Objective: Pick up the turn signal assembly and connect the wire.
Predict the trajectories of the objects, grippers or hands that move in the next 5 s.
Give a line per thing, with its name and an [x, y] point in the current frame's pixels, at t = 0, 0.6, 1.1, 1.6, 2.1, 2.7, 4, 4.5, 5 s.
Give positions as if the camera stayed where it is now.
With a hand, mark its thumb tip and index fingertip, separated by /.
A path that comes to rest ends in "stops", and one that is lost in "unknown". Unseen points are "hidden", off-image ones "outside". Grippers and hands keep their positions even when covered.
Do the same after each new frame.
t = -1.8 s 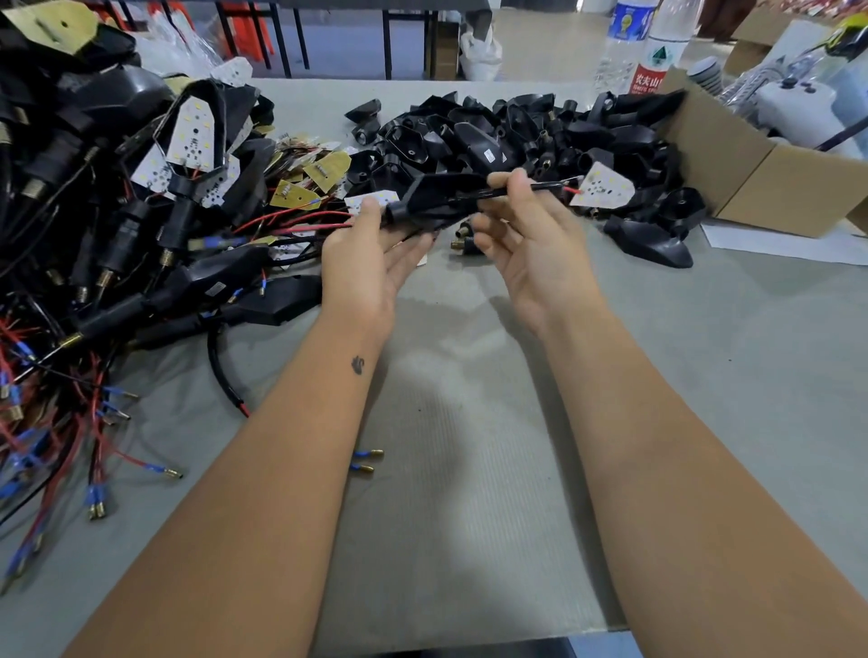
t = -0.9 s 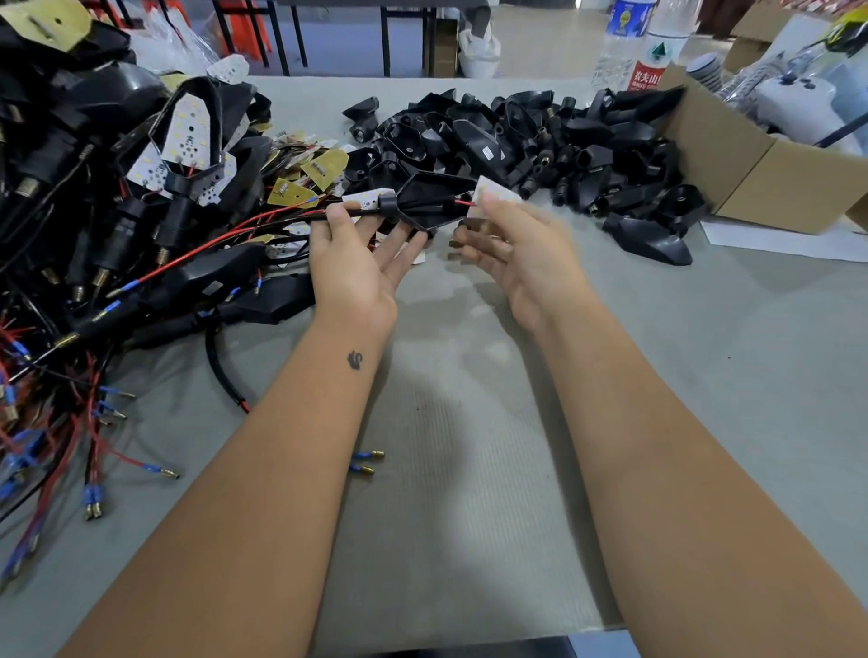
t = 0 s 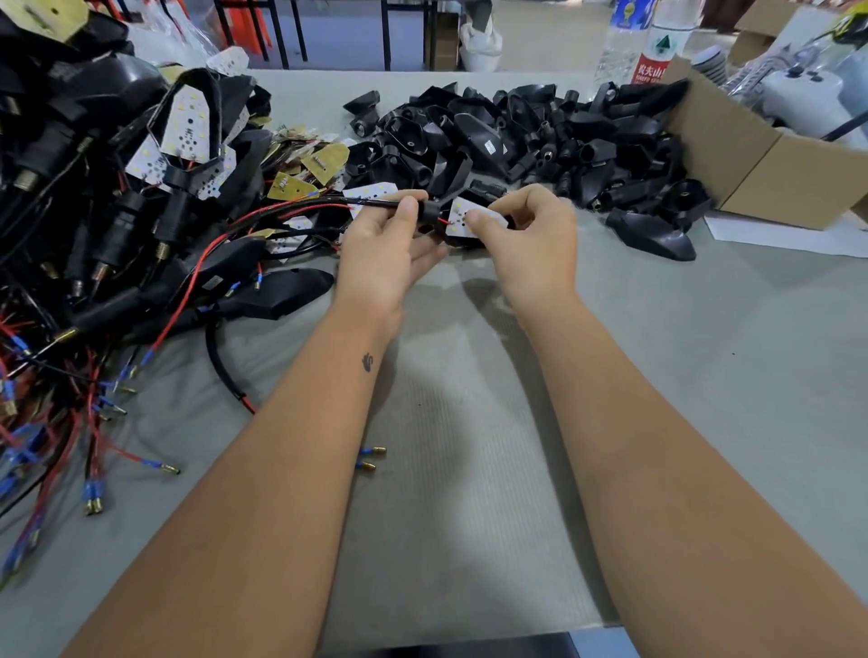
black turn signal housing with white LED board and wires: [465, 218] [474, 337] [476, 346] [500, 370] [522, 370] [499, 399] [498, 406] stops
black rubber stem with brass threaded end: [469, 239] [469, 239] [469, 239] [469, 239] [469, 239] [473, 246] [490, 211] [490, 207] [455, 220]
left hand: [408, 204]/[428, 200] [494, 249]/[490, 287] [455, 229]/[456, 265] [286, 158]/[323, 135] [275, 166]/[303, 162] [432, 214]/[440, 218] [443, 209]/[442, 235] [438, 205]/[441, 234] [425, 198]/[436, 227]
right hand: [470, 214]/[493, 212] [469, 197]/[446, 224] [473, 215]/[459, 242] [427, 245]/[424, 264] [427, 299]/[420, 309] [464, 255]/[459, 228] [505, 189]/[499, 198] [504, 189]/[494, 193] [463, 203]/[469, 201]

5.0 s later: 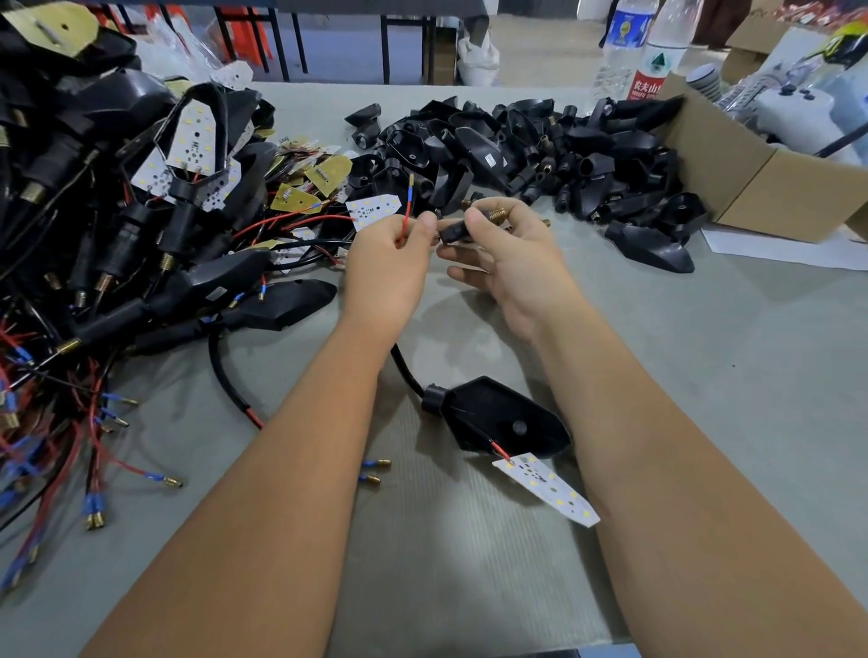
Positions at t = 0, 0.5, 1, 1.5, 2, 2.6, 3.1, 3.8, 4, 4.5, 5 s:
black turn signal housing with white LED board and wires: [502, 419] [504, 435] [503, 439] [504, 440] [499, 445] [495, 462] [498, 461] [500, 462] [500, 460] [502, 453] [501, 453]
black rubber stem with brass threaded end: [457, 232] [456, 224] [450, 228] [448, 230] [465, 238] [481, 221] [475, 222] stops
left hand: [427, 210]/[438, 239] [432, 215]/[435, 257] [420, 213]/[432, 254] [410, 212]/[439, 235] [361, 189]/[379, 170] [430, 235]/[445, 231] [429, 229]/[443, 228] [409, 249]/[411, 188] [417, 226]/[426, 222] [427, 230]/[439, 228] [440, 239]/[443, 234]
right hand: [465, 215]/[470, 213] [487, 207]/[465, 203] [503, 207]/[504, 201] [475, 213]/[470, 205] [496, 220]/[492, 214] [509, 213]/[510, 210] [502, 213]/[499, 208] [470, 226]/[491, 204] [481, 220]/[506, 202] [476, 220]/[504, 205] [478, 218]/[495, 207]

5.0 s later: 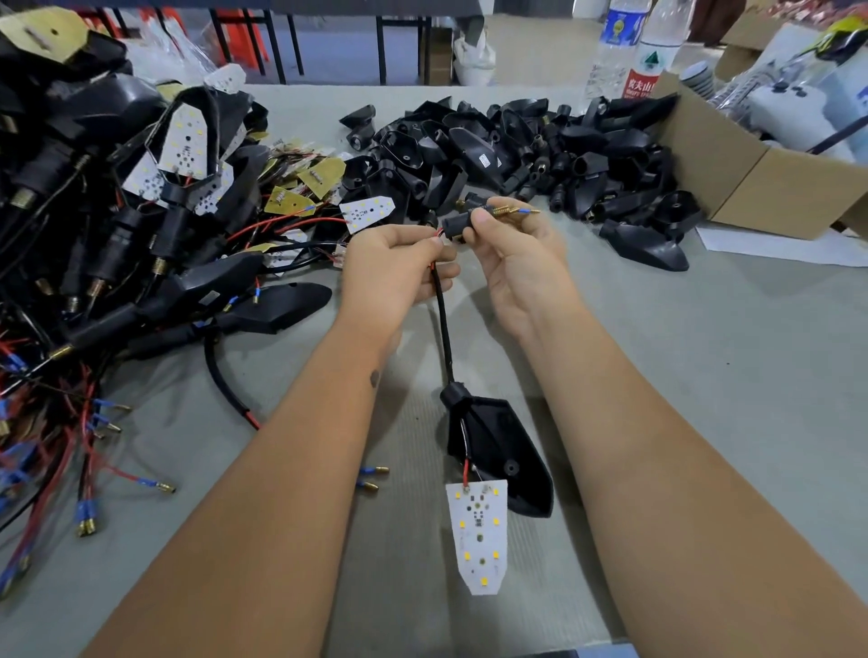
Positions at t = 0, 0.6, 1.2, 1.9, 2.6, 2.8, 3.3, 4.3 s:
black turn signal housing with white LED board and wires: [498, 453] [497, 447] [491, 436] [424, 420] [369, 384] [371, 379] [386, 301] [417, 240]
black rubber stem with brass threaded end: [462, 222] [478, 218] [463, 237] [454, 241] [441, 244] [443, 242] [484, 228] [556, 208]
left hand: [435, 240]/[437, 235] [435, 234]/[441, 232] [444, 225]/[457, 240] [436, 226]/[446, 269] [426, 233]/[433, 273] [431, 227]/[442, 269] [421, 263]/[405, 257] [401, 210]/[400, 240]
right hand: [472, 219]/[489, 208] [519, 194]/[490, 200] [534, 197]/[504, 215] [537, 204]/[527, 215] [514, 206]/[508, 209] [453, 213]/[448, 219] [511, 203]/[509, 208] [455, 233]/[459, 202]

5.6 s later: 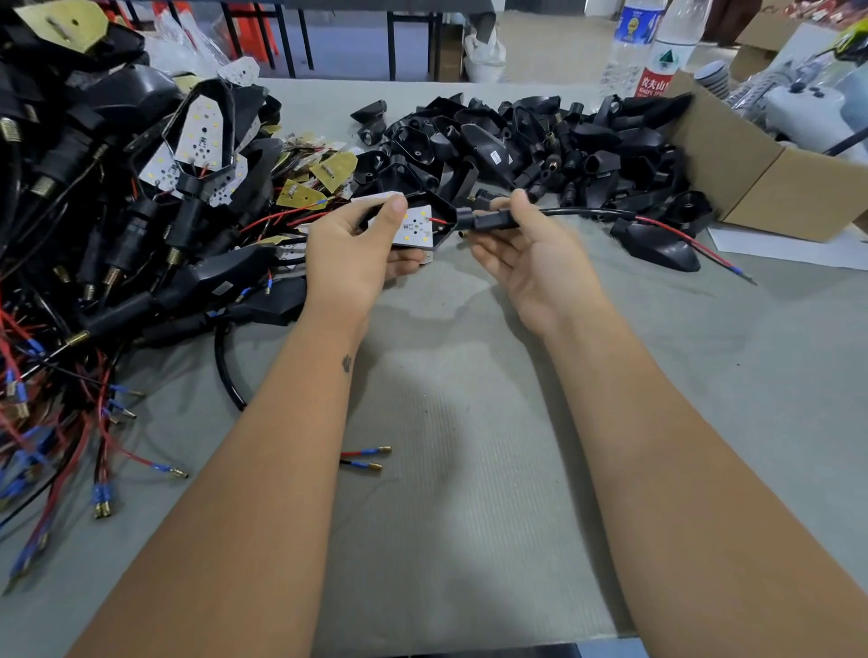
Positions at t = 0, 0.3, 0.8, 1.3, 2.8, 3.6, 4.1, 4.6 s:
black turn signal housing with white LED board and wires: [410, 224] [410, 223] [402, 225] [411, 274] [293, 305] [327, 316] [330, 232] [346, 6]
black rubber stem with brass threaded end: [494, 221] [497, 217] [489, 218] [492, 236] [394, 275] [378, 295] [414, 244] [367, 98]
left hand: [400, 198]/[404, 199] [398, 198]/[403, 200] [388, 201]/[398, 207] [422, 248]/[421, 253] [445, 253]/[435, 265] [288, 198]/[332, 218] [343, 312]/[365, 333] [371, 205]/[379, 216]
right hand: [514, 195]/[496, 207] [542, 198]/[497, 197] [539, 201]/[524, 207] [543, 211]/[540, 214] [635, 163]/[581, 175] [373, 307]/[363, 271] [392, 247]/[366, 234] [342, 77]/[336, 80]

